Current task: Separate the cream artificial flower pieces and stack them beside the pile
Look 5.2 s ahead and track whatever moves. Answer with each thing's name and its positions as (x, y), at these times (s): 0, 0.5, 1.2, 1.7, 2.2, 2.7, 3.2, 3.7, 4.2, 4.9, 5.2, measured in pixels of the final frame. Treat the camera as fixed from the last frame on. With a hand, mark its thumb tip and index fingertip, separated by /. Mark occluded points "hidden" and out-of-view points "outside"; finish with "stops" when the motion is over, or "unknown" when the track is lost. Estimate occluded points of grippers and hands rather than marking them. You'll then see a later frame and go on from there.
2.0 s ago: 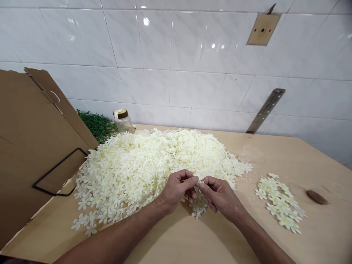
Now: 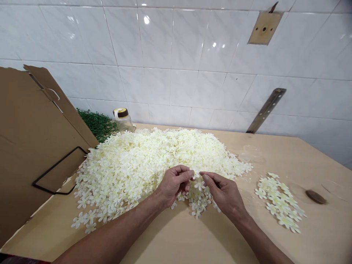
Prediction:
left hand: (195, 172)/(192, 176) (199, 178)/(195, 180) (199, 177)/(198, 182) (199, 177)/(195, 183) (193, 170)/(189, 177) (191, 168)/(187, 176) (191, 168)/(187, 176) (192, 169)/(188, 177) (197, 175)/(194, 182) (197, 175)/(195, 182) (200, 179)/(197, 186)
right hand: (205, 178)/(201, 177) (204, 180)/(198, 176) (203, 179)/(206, 189) (202, 181)/(205, 194) (202, 181)/(203, 192) (203, 181)/(204, 191) (204, 179)/(203, 190) (204, 178)/(206, 187) (204, 179)/(198, 177) (202, 181)/(204, 189) (203, 181)/(208, 192)

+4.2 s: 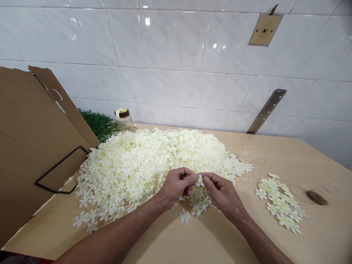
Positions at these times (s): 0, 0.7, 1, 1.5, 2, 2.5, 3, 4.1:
cream artificial flower piece: (200, 180) (200, 180) (201, 183) (198, 182) (202, 181) (202, 181) (207, 181) (201, 180)
left hand: (198, 175)/(195, 182) (197, 175)/(196, 182) (201, 178)/(198, 186) (197, 174)/(194, 181) (188, 164)/(184, 171) (190, 167)/(186, 173) stops
right hand: (205, 179)/(199, 177) (203, 181)/(205, 189) (203, 181)/(208, 192) (199, 186)/(202, 191) (204, 183)/(204, 189) (206, 181)/(205, 187) (210, 176)/(216, 191) (203, 179)/(208, 189)

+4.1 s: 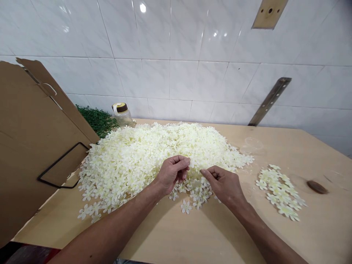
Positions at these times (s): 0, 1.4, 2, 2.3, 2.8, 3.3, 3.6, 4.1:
cream artificial flower piece: (201, 172) (199, 173) (213, 162) (219, 159) (237, 153) (250, 152) (243, 152) (239, 152)
left hand: (191, 160)/(187, 167) (197, 169)/(194, 172) (231, 238)/(233, 235) (223, 219)/(226, 222) (221, 219)/(219, 223) (231, 247)/(237, 231) (232, 241)/(233, 222) (229, 229)/(233, 215)
right hand: (203, 171)/(209, 181) (204, 172)/(201, 180) (218, 162)/(213, 165) (224, 159)/(219, 161) (242, 152)/(237, 156) (256, 150)/(249, 153) (247, 151)/(241, 155) (242, 152)/(237, 155)

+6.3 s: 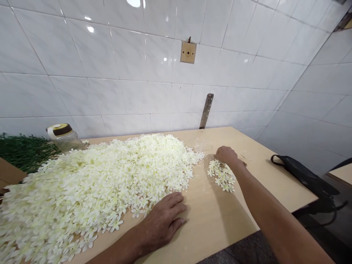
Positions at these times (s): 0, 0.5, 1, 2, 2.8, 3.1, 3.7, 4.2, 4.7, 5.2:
cream artificial flower with yellow centre: hidden (199, 155) (168, 179) (167, 184) (170, 189) (170, 190) (171, 191) (163, 182) (153, 168) (152, 166)
left hand: (184, 220)/(189, 210) (180, 216)/(188, 209) (165, 185)/(161, 179) (166, 181)/(164, 185) (169, 188)/(170, 189) (170, 188)/(171, 191) (170, 189)/(172, 191) (164, 180)/(163, 180) (154, 167)/(150, 166) (151, 165)/(147, 167)
right hand: (216, 153)/(218, 150) (200, 154)/(200, 160) (169, 174)/(168, 179) (198, 144)/(197, 142) (198, 150)/(202, 149) (199, 149)/(203, 150) (197, 151)/(199, 152) (202, 139)/(203, 140) (156, 168)/(155, 161) (148, 170)/(146, 163)

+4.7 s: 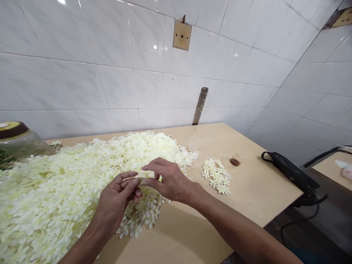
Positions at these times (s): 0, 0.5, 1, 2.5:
left hand: (141, 179)/(137, 175) (138, 175)/(134, 176) (139, 177)/(136, 188) (137, 181)/(141, 193)
right hand: (144, 181)/(143, 170) (134, 183)/(132, 173) (137, 188)/(139, 179) (150, 167)/(153, 176)

